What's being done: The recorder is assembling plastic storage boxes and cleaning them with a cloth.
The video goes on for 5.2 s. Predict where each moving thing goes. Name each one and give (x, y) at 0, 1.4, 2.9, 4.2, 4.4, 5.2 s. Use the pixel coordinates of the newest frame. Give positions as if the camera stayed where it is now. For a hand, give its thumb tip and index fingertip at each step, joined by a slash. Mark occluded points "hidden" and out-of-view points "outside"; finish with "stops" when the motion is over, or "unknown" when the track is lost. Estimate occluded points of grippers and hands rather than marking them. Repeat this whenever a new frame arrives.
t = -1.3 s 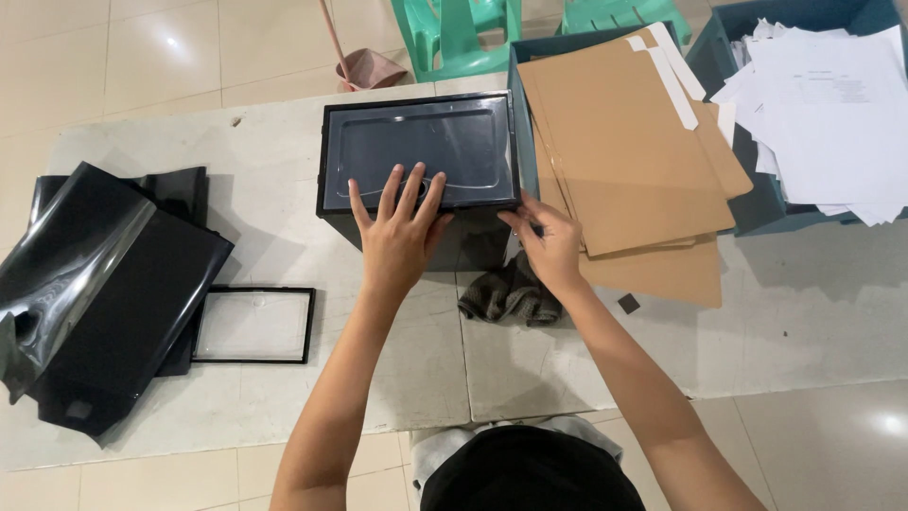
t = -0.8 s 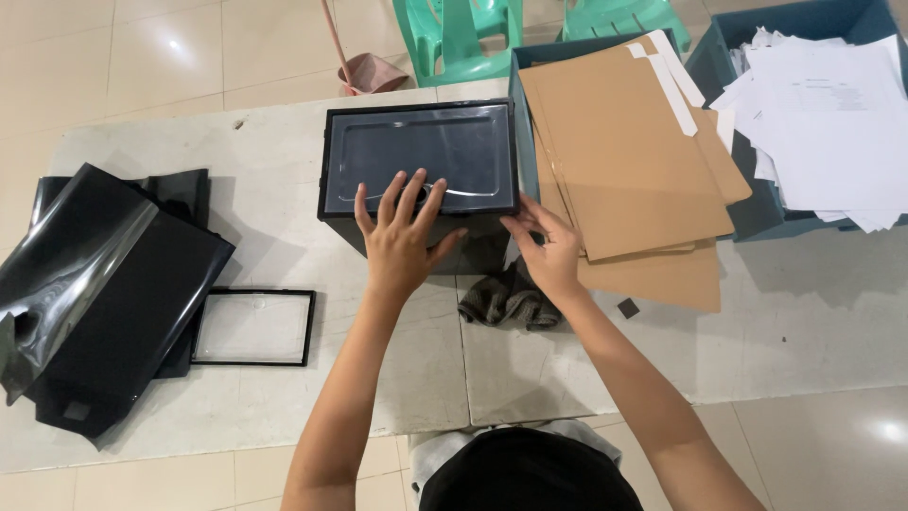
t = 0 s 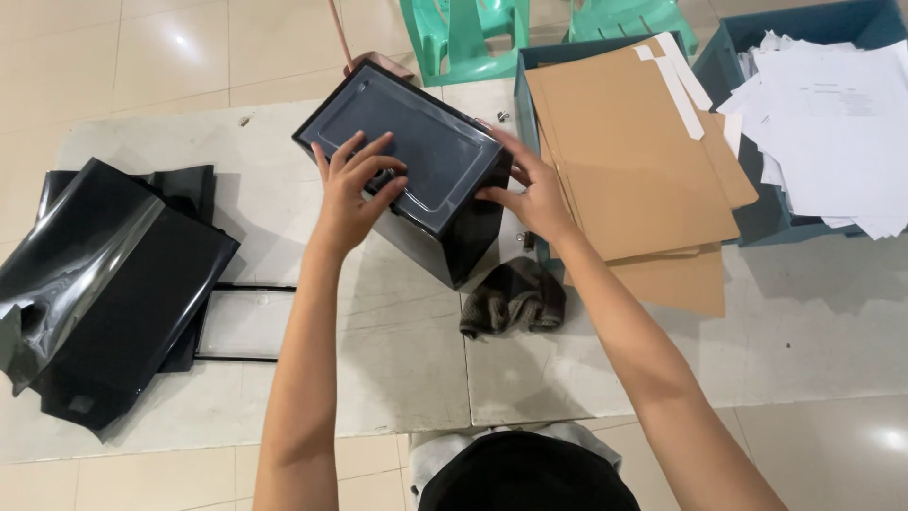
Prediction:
assembled black plastic box with clear door: (411, 168) (399, 153) (394, 156) (384, 156) stops
left hand: (402, 182)/(398, 170) (454, 198)/(447, 152) (439, 205)/(425, 167) (347, 209)/(334, 168) (341, 200)/(333, 164) (318, 191)/(286, 141)
right hand: (478, 196)/(492, 131) (482, 181)/(482, 162) (463, 211)/(466, 196) (438, 174)/(422, 138) (448, 166)/(428, 133) (468, 156)/(477, 114)

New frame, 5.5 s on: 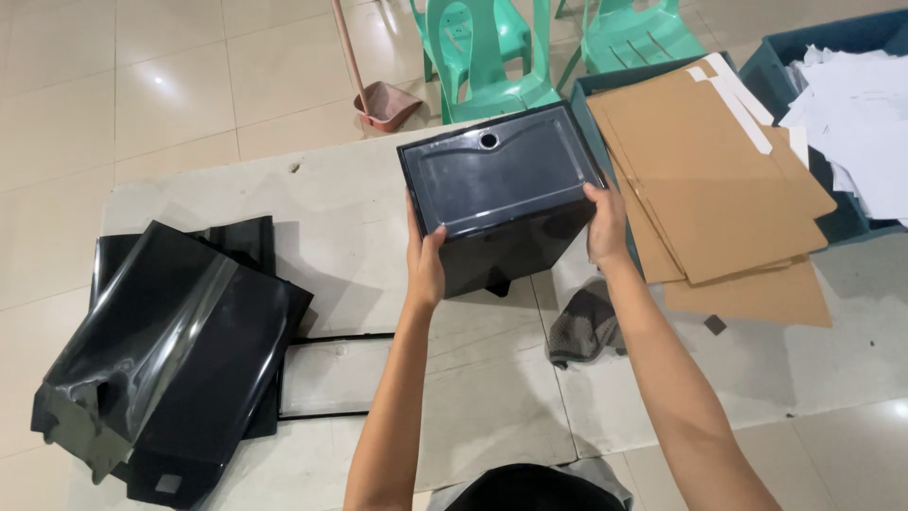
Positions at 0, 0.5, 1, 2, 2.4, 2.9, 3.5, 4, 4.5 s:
assembled black plastic box with clear door: (499, 194) (489, 211) (483, 211) (501, 204) (499, 202) (481, 207) (489, 210) (486, 221) (460, 231)
left hand: (438, 230)/(409, 187) (419, 236)/(386, 188) (420, 241)/(411, 202) (427, 253)/(411, 216) (428, 247)/(410, 211) (433, 267)/(397, 209) (399, 220)/(404, 200) (500, 373)/(477, 312) (403, 246)/(381, 210)
right hand: (592, 187)/(581, 172) (593, 205)/(581, 186) (591, 211)/(584, 187) (513, 294)/(501, 288) (508, 291)/(503, 288) (550, 297)/(541, 293) (467, 306)/(523, 260) (555, 269)/(573, 237) (476, 351)/(550, 270)

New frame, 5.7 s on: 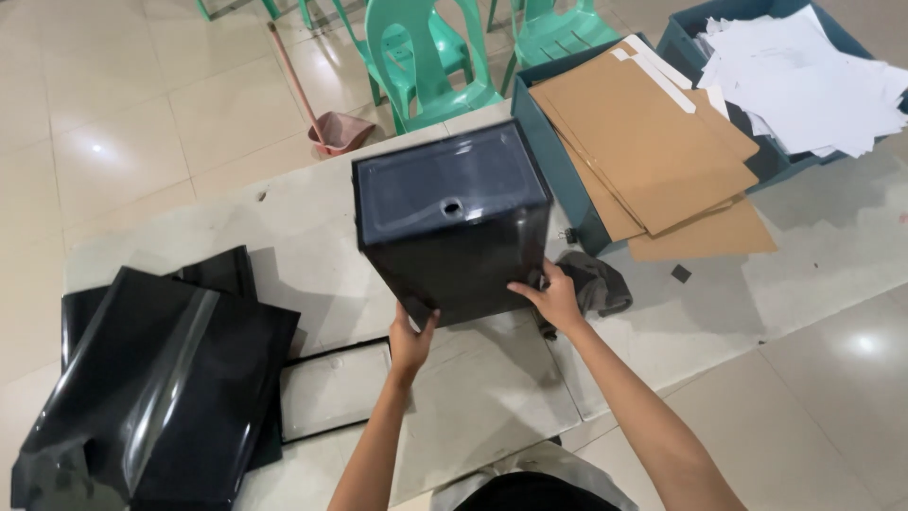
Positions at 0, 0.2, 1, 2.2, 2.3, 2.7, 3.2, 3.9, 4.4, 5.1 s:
assembled black plastic box with clear door: (454, 227) (465, 263) (491, 294) (336, 231) (336, 237) (352, 197) (336, 226) stops
flat black plastic box sheet: (163, 390) (163, 390) (163, 390) (163, 390) (163, 390) (163, 390) (163, 390) (163, 390) (163, 390) (184, 360)
left hand: (438, 312)/(417, 295) (437, 323)/(401, 302) (424, 347)/(391, 322) (299, 233)/(297, 207) (308, 228)/(309, 201) (329, 208)/(335, 174) (377, 346)/(368, 313) (367, 337)/(343, 319) (317, 363)/(303, 341) (268, 365)/(234, 353)
right hand: (510, 285)/(526, 253) (522, 283)/(532, 247) (535, 280)/(539, 237) (443, 279)/(432, 272) (452, 278)/(442, 276) (445, 237)/(441, 241) (471, 292)/(467, 269) (455, 320)/(450, 319) (369, 332)/(367, 325) (277, 335)/(285, 324)

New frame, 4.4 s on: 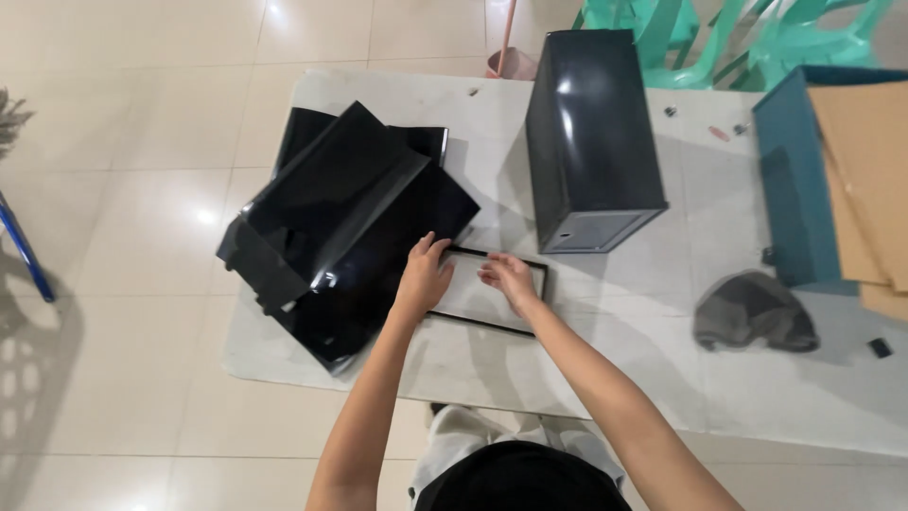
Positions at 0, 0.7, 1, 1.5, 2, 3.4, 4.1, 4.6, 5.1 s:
assembled black plastic box with clear door: (593, 142) (593, 142) (593, 142) (593, 142) (543, 125) (467, 113) stops
flat black plastic box sheet: (345, 230) (352, 210) (497, 125) (731, 194) (624, 231) (622, 230) (614, 229) (618, 236) (596, 234)
dark gray cloth: (753, 314) (753, 314) (753, 314) (753, 314) (753, 314) (665, 276) (655, 229) (657, 224) (674, 204)
left hand: (452, 265)/(446, 239) (405, 247)/(377, 224) (455, 232)/(418, 188) (558, 265)/(525, 214) (525, 236)/(497, 219) (619, 281)/(618, 236) (628, 275)/(621, 241) (630, 278)/(625, 243) (609, 248)/(594, 214)
right hand: (492, 261)/(489, 254) (425, 224)/(434, 217) (600, 165)/(625, 156) (843, 263)/(821, 251) (733, 253)/(722, 244) (641, 284)/(642, 258) (623, 236)/(628, 215) (629, 228)/(632, 209) (645, 200)/(651, 181)

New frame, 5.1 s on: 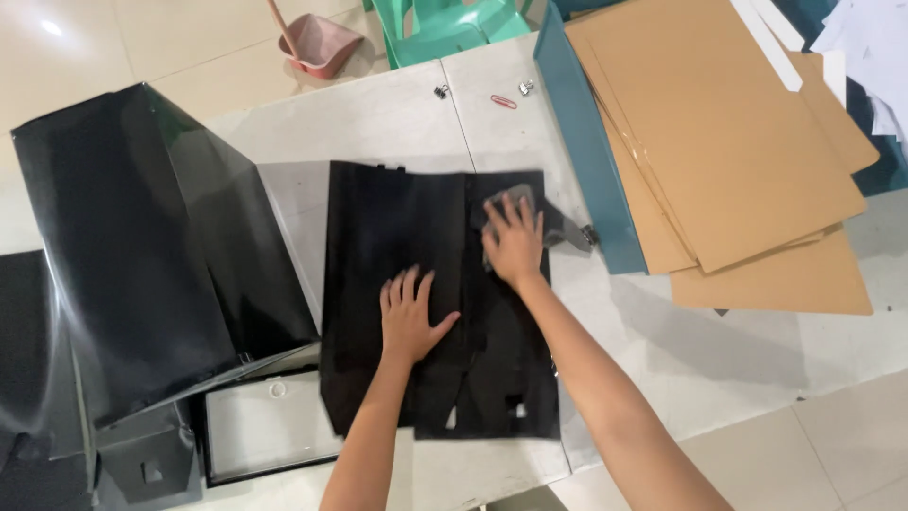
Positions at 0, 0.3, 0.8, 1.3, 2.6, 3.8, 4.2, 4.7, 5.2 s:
flat black plastic box sheet: (437, 298) (441, 301) (435, 293) (435, 290) (436, 294) (434, 276) (437, 266) stops
dark gray cloth: (525, 220) (499, 243) (508, 207) (514, 192) (536, 196) (520, 237) (516, 219) (517, 216) (519, 240)
left hand: (456, 313)/(429, 271) (472, 309)/(444, 255) (472, 307)/(434, 246) (472, 305)/(436, 246) (448, 284)/(427, 250) (452, 272)/(429, 239) (475, 307)/(436, 273) (484, 312)/(443, 273) (484, 317)/(446, 276)
right hand: (488, 229)/(489, 200) (454, 256)/(454, 229) (461, 212)/(468, 188) (462, 194)/(464, 172) (484, 191)/(489, 168) (489, 255)/(482, 235) (485, 238)/(476, 218) (482, 233)/(470, 212) (487, 264)/(487, 233)

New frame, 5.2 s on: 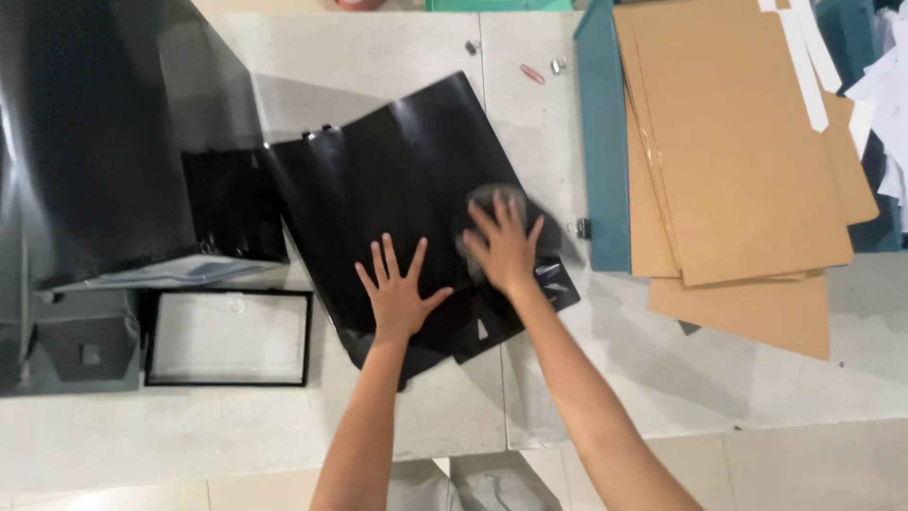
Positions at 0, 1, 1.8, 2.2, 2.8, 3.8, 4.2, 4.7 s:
dark gray cloth: (502, 223) (500, 150) (453, 108) (444, 121) (443, 116) (445, 145) (453, 142) (492, 180)
left hand: (451, 289)/(422, 240) (435, 264)/(424, 222) (434, 267)/(399, 193) (436, 265)/(402, 193) (434, 262)/(399, 190) (431, 264)/(398, 192) (431, 265)/(398, 189) (428, 267)/(391, 186)
right hand: (466, 238)/(473, 207) (459, 149)/(463, 117) (414, 115)/(412, 87) (400, 125)/(394, 100) (394, 118)/(396, 91) (401, 157)/(405, 124) (417, 165)/(416, 128) (452, 185)/(460, 150)

